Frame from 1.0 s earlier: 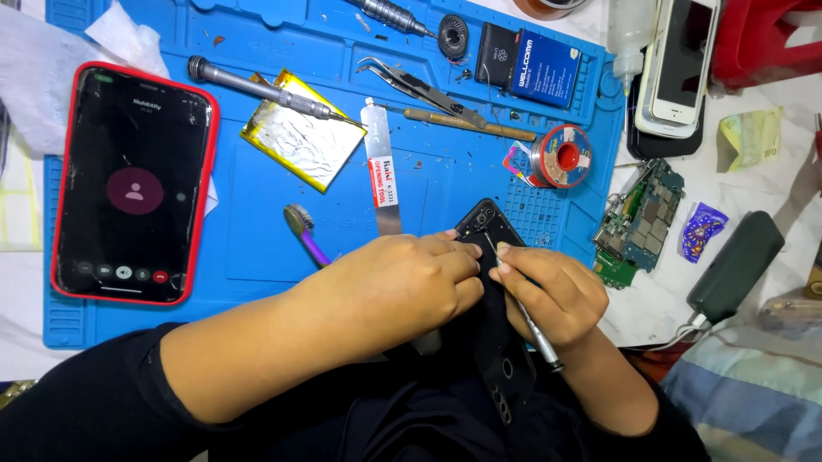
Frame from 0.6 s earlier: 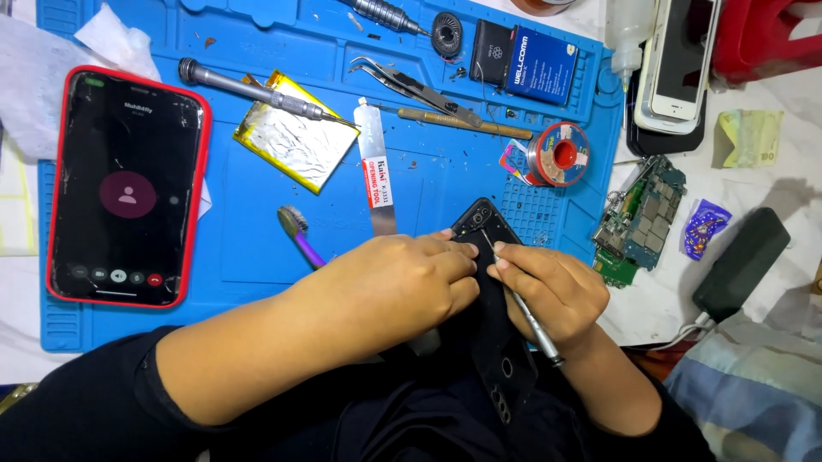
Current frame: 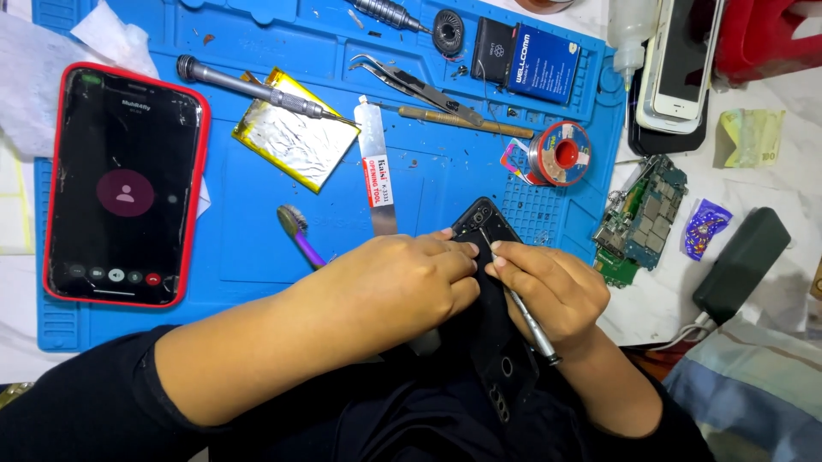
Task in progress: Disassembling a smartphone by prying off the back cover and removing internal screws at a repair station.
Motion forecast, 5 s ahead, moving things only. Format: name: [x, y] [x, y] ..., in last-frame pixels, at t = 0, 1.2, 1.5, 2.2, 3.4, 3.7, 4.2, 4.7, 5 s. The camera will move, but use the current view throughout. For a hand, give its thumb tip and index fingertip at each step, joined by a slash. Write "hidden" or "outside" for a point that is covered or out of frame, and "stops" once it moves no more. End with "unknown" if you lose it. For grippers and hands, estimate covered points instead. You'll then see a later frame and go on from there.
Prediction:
black smartphone: [497, 314] [498, 315] [498, 313] [491, 282] [474, 268] stops
slim silver precision screwdriver: [525, 313] [528, 310] [525, 311] [622, 297] [520, 251] [529, 291] stops
purple snack packet: hidden [58, 278] [58, 278] [58, 278] [53, 279] [7, 295] [472, 357] [490, 389] [480, 384]
left hand: [447, 286]/[457, 294] [446, 287]/[456, 295] [446, 289]/[458, 293] [468, 264]/[464, 259] outside outside [433, 437]/[414, 438] [422, 435]/[402, 456] [422, 421]/[415, 425]
right hand: [491, 259]/[497, 266] [487, 262]/[495, 266] [487, 261]/[494, 265] [581, 259]/[578, 249] [533, 230]/[550, 213] [539, 240]/[573, 221] outside/[448, 392] [461, 420]/[467, 447] outside/[468, 406]

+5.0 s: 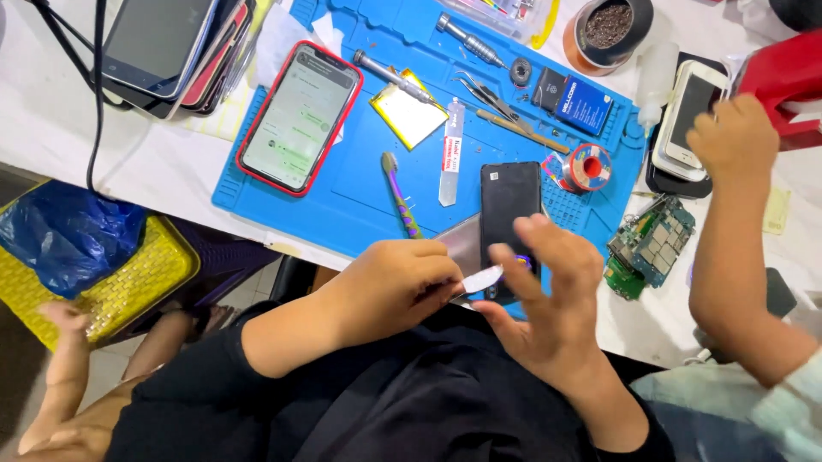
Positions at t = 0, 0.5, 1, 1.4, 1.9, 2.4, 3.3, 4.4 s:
purple snack packet: [503, 275] [498, 289] [496, 275] [489, 279] [462, 249] [471, 265] [469, 267] [479, 296]
left hand: [459, 285]/[452, 292] [478, 288]/[466, 295] [467, 267]/[455, 274] [464, 265]/[452, 278] [431, 220]/[417, 237] [452, 244]/[440, 261] [450, 250]/[443, 264] [479, 259]/[456, 269]
right hand: [478, 304]/[498, 251] [517, 278]/[509, 286] [501, 275]/[473, 274] [487, 283]/[477, 282] [504, 300]/[507, 310] [481, 272]/[460, 268] [477, 268]/[456, 264] [483, 278]/[484, 286]

